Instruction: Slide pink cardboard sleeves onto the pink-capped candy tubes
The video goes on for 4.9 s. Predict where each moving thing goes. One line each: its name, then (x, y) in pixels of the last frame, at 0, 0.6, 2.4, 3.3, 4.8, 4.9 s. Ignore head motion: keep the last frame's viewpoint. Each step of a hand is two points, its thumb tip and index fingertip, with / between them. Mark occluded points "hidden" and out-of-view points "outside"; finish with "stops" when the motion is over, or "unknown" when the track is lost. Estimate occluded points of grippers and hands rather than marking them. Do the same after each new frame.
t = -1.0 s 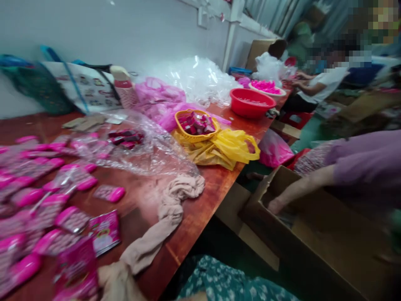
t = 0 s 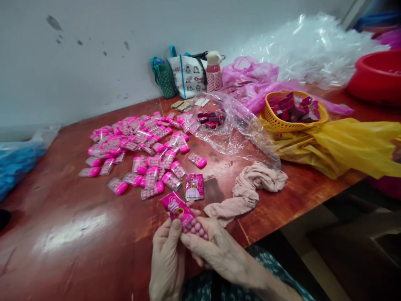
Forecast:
pink printed sleeve: (177, 208) (173, 209) (154, 215) (166, 209) (198, 200) (201, 196)
pink-capped clear candy tube: (192, 226) (191, 227) (175, 231) (182, 228) (187, 224) (189, 224)
left hand: (185, 220)/(188, 215) (185, 220)/(188, 211) (169, 218)/(174, 218) (171, 220)/(188, 212) (191, 227)/(193, 218) (193, 227)/(193, 218)
right hand: (185, 235)/(198, 256) (182, 235)/(190, 247) (184, 269)/(168, 245) (177, 231)/(184, 252) (183, 210)/(178, 215) (184, 207)/(179, 214)

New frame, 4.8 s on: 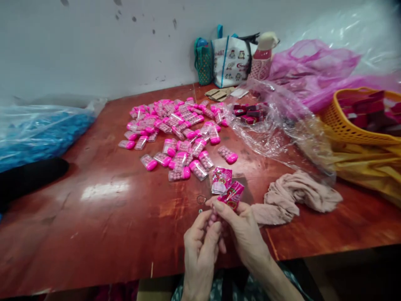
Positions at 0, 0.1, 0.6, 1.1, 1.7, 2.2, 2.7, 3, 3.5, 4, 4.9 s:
pink printed sleeve: (232, 196) (236, 193) (219, 189) (218, 193) (227, 195) (208, 205) (176, 196) (190, 197) (199, 201) (200, 204) (201, 205)
pink-capped clear candy tube: (217, 217) (220, 218) (212, 219) (212, 218) (223, 220) (219, 217) (223, 208) (224, 204) (227, 205) (227, 206) (225, 211)
left hand: (222, 222)/(222, 212) (225, 223)/(223, 213) (215, 216)/(218, 216) (212, 217)/(216, 212) (223, 222)/(225, 215) (206, 196)/(202, 198) (171, 190)/(168, 190) (183, 192)/(182, 191) (196, 198)/(190, 192) (194, 201)/(194, 204) (193, 201)/(194, 210)
right hand: (216, 202)/(208, 205) (218, 200)/(208, 204) (212, 210)/(206, 208) (208, 212)/(202, 208) (216, 202)/(211, 209) (205, 224)/(210, 228) (213, 210)/(216, 220) (207, 203)/(212, 203) (211, 202)/(211, 203) (216, 201)/(213, 202) (220, 206)/(212, 200)

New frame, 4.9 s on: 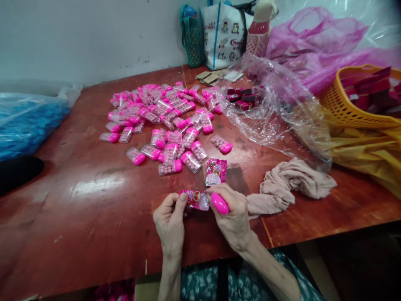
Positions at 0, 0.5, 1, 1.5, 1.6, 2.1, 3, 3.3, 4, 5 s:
pink printed sleeve: (194, 200) (189, 198) (189, 198) (191, 196) (192, 196) (187, 204) (185, 208) (185, 205) (188, 203) (189, 198)
pink-capped clear candy tube: (220, 205) (230, 199) (213, 209) (216, 209) (217, 210) (214, 214) (210, 210) stops
left hand: (185, 197)/(187, 206) (177, 198)/(178, 198) (177, 198)/(178, 199) (178, 198)/(174, 195) (177, 198)/(175, 200) (182, 202)/(186, 187) (185, 203)/(188, 195) (187, 202)/(188, 192) (196, 206)/(194, 193) (205, 208)/(203, 197)
right hand: (214, 199)/(206, 195) (210, 195)/(210, 192) (193, 214)/(196, 201) (198, 207)/(203, 214) (199, 207)/(206, 216) (194, 215)/(203, 222) (193, 224)/(198, 220) (192, 225)/(195, 221) (192, 220)/(193, 207) (191, 227)/(195, 216)

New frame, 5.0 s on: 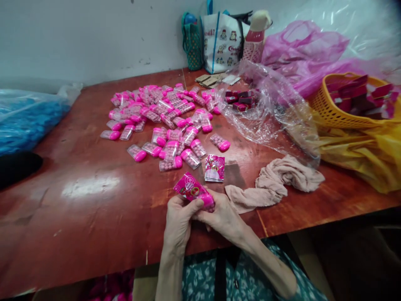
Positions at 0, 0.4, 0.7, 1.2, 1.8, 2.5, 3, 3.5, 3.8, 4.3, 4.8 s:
pink printed sleeve: (190, 190) (192, 192) (193, 194) (175, 186) (180, 191) (184, 205) (187, 203) (188, 207) stops
pink-capped clear candy tube: (208, 203) (208, 205) (208, 209) (209, 201) (211, 191) stops
left hand: (205, 199)/(203, 190) (204, 201)/(205, 191) (203, 202)/(207, 193) (176, 189)/(179, 185) (184, 195)/(186, 193) (172, 204)/(175, 201) (180, 205)/(180, 206) (187, 208)/(186, 199) (184, 205)/(184, 200) (181, 204)/(180, 199) (183, 207)/(183, 201)
right hand: (192, 217)/(195, 207) (197, 216)/(206, 220) (192, 227)/(203, 230) unknown

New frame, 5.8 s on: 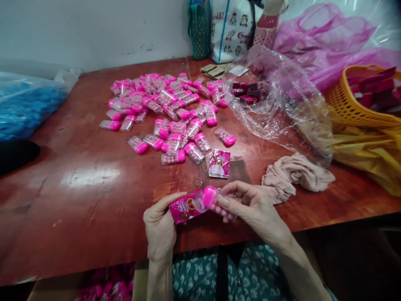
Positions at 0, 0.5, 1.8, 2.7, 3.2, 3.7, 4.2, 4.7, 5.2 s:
pink printed sleeve: (187, 207) (192, 208) (197, 215) (195, 200) (187, 186) (189, 183) (194, 180) (191, 182) (189, 185)
pink-capped clear candy tube: (219, 204) (219, 204) (217, 208) (216, 203) (209, 199) (212, 201) (211, 201) (206, 201) (202, 207)
left hand: (184, 204)/(181, 195) (189, 205)/(187, 196) (201, 208)/(204, 201) (169, 208)/(183, 189) (198, 192)/(198, 189) (201, 196)/(198, 192) (202, 197)/(206, 198) (202, 199)/(202, 203) (198, 202)/(200, 196)
right hand: (221, 198)/(220, 197) (221, 199)/(215, 197) (220, 201)/(212, 201) (218, 199)/(209, 192) (211, 200)/(208, 207) (209, 207)/(205, 211) (206, 206)/(201, 215) (203, 206)/(200, 214) (214, 199)/(207, 203)

